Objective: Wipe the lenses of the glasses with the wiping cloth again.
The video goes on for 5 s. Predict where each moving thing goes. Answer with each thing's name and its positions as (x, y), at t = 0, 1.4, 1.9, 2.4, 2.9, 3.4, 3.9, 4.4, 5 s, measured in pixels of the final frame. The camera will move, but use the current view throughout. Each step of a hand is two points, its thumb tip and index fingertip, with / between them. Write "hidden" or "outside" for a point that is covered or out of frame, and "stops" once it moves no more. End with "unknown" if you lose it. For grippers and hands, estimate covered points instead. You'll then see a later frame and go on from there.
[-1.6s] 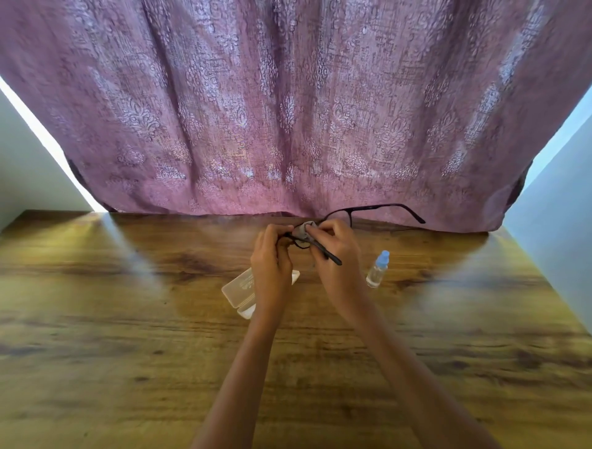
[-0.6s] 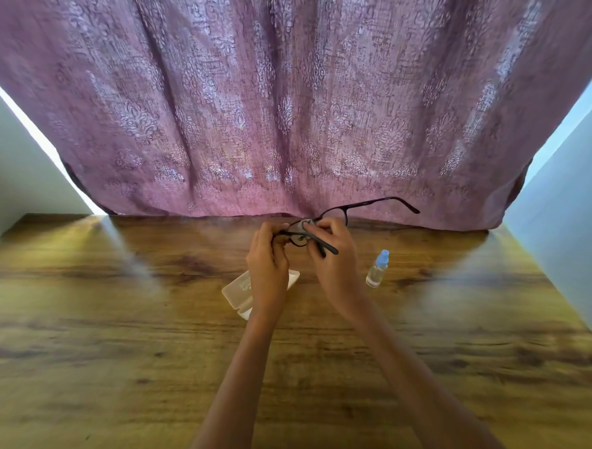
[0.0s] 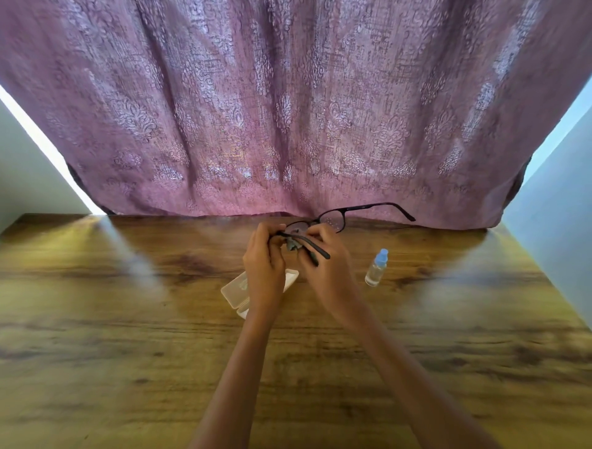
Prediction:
black-framed glasses: (314, 223) (311, 223) (308, 221) (309, 220) (311, 219) (309, 221) (309, 222) (305, 239) (303, 257)
grey-green wiping cloth: (296, 243) (294, 244) (301, 240) (302, 232) (298, 233) (292, 238) (339, 225) (333, 237) (318, 243)
left hand: (271, 237)/(281, 230) (270, 239)/(282, 231) (264, 236)/(275, 228) (265, 237)/(276, 232) (268, 236)/(280, 229) (266, 238)/(277, 232) (266, 237)/(276, 230) (265, 237)/(277, 236) (299, 250)/(305, 266)
right hand: (298, 245)/(297, 228) (296, 247)/(292, 231) (305, 246)/(300, 229) (305, 239)/(301, 221) (303, 238)/(297, 219) (297, 240)/(290, 225) (341, 226)/(340, 213) (327, 231)/(330, 223) (318, 247)/(320, 232)

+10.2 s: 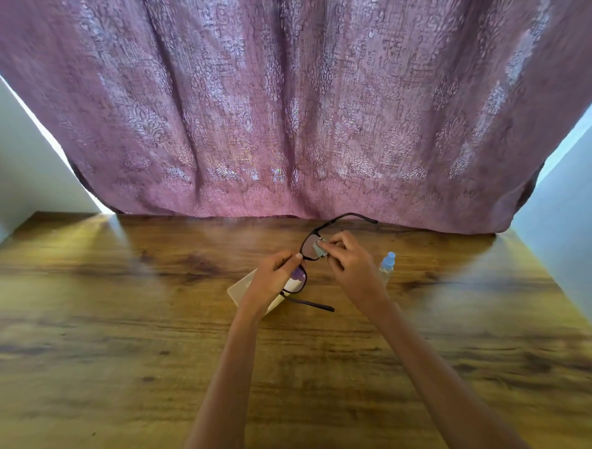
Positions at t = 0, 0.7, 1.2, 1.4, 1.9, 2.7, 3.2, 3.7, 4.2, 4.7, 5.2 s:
black-framed glasses: (305, 259) (307, 260) (307, 262) (305, 261) (305, 260) (307, 263) (288, 251) (296, 251) (305, 246) (302, 250) (298, 247)
grey-green wiping cloth: (321, 247) (314, 249) (315, 250) (314, 246) (318, 246) (326, 247) (304, 282) (319, 257) (325, 250) (312, 242) (341, 232)
left hand: (297, 255)/(304, 268) (300, 255)/(307, 269) (300, 258)/(307, 270) (298, 257)/(304, 270) (298, 256)/(304, 268) (302, 257)/(308, 271) (280, 249)/(289, 262) (279, 238)/(275, 256) (308, 242)/(309, 238) (301, 244)/(301, 248) (301, 241)/(303, 243)
right hand: (329, 254)/(320, 241) (320, 259)/(312, 246) (322, 255)/(312, 243) (320, 254)/(312, 240) (326, 253)/(318, 239) (334, 252)/(325, 239) (295, 277)/(293, 266) (315, 247)/(310, 245) (327, 234)/(319, 233) (319, 244)/(310, 226) (347, 236)/(343, 225)

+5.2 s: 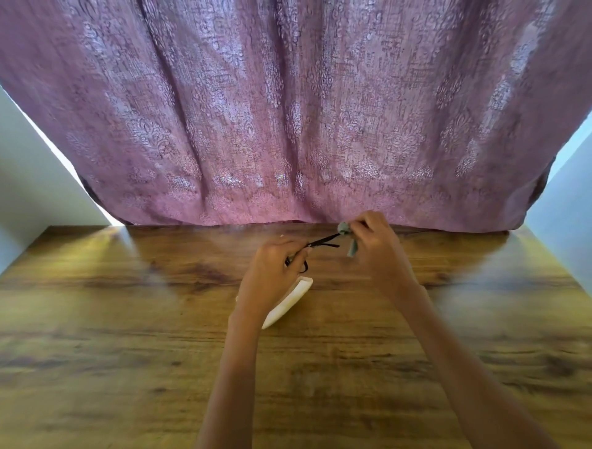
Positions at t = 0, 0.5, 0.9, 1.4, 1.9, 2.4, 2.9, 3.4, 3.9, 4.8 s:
black-framed glasses: (304, 254) (289, 244) (292, 248) (308, 233) (321, 223) (301, 214) (290, 215) (266, 222) (256, 225) (295, 208)
grey-green wiping cloth: (348, 236) (350, 240) (306, 262) (333, 240) (340, 229) (314, 249) (302, 255) (293, 273) (309, 282) (346, 303)
left hand: (307, 248)/(309, 249) (288, 235)/(290, 237) (292, 231)/(290, 241) (286, 246)/(293, 253) (300, 260)/(301, 252) (296, 231)/(299, 225) (293, 230)/(294, 224) (268, 226)/(265, 223) (259, 226)/(256, 224) (281, 236)/(281, 233)
right hand: (354, 240)/(349, 229) (348, 240)/(351, 229) (299, 259)/(300, 248) (335, 227)/(332, 224) (343, 214)/(341, 214) (310, 241)/(308, 231) (293, 242)/(292, 239) (286, 265)/(284, 266) (302, 278)/(300, 272) (347, 264)/(347, 263)

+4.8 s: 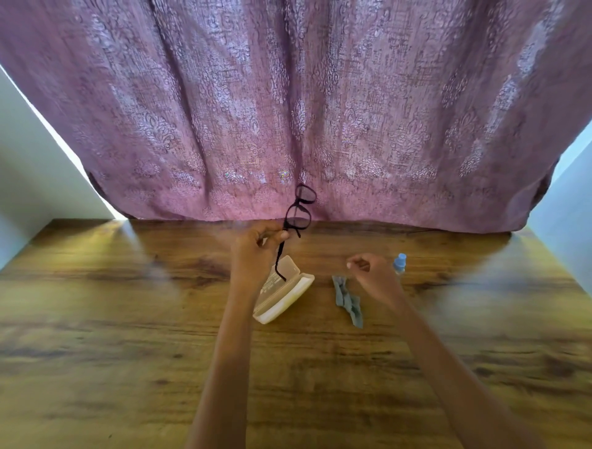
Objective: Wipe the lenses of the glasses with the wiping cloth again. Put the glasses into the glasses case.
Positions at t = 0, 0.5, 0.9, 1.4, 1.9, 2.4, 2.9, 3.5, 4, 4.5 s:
black-framed glasses: (299, 205) (329, 250) (316, 261) (307, 271) (301, 274) (303, 277) (304, 278) (305, 272) (305, 281) (291, 299)
translucent white glasses case: (279, 290) (279, 290) (279, 290) (279, 290) (279, 290) (279, 290) (279, 290) (276, 290) (285, 292) (292, 296)
left hand: (284, 232)/(284, 229) (289, 258)/(294, 254) (264, 260)/(271, 238) (272, 265)/(270, 263) (265, 269)/(267, 262) (271, 278)/(278, 274) (270, 285)/(279, 279) (245, 290)/(237, 288) (247, 283)/(247, 283) (258, 280)/(260, 274)
right hand: (349, 262)/(349, 261) (354, 217)/(345, 231) (340, 244)/(342, 239) (331, 253)/(330, 247) (328, 260)/(322, 257) (330, 259)/(331, 254) (329, 262)/(324, 251) (330, 260)/(333, 256) (331, 266)/(335, 263) (313, 286)/(321, 282)

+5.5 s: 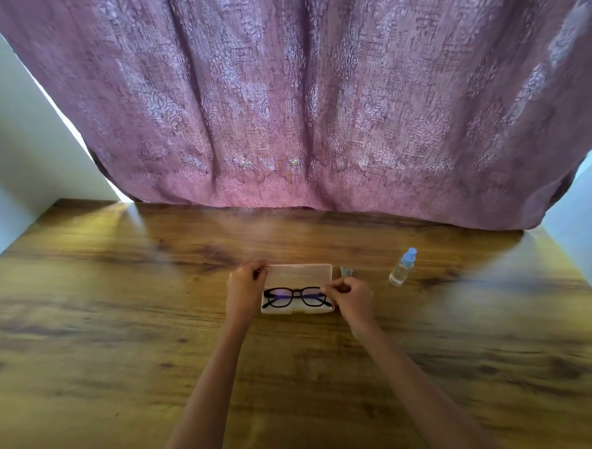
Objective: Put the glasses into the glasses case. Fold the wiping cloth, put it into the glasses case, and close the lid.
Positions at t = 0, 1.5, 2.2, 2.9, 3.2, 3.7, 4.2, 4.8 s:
grey-green wiping cloth: (347, 275) (343, 260) (336, 272) (329, 269) (327, 272) (329, 268) (328, 269) (320, 266)
left hand: (265, 267)/(267, 261) (329, 248)/(335, 274) (333, 259)/(336, 256) (328, 264)/(327, 254) (327, 265)/(324, 254) (317, 259)/(322, 251) (314, 256)/(322, 252) (307, 249)/(316, 245)
right hand: (321, 288)/(326, 287) (344, 250)/(345, 239) (336, 252)/(334, 257) (343, 255)/(335, 258) (334, 259)/(325, 262) (337, 264)/(333, 263) (344, 269)/(328, 251) (338, 270)/(339, 259)

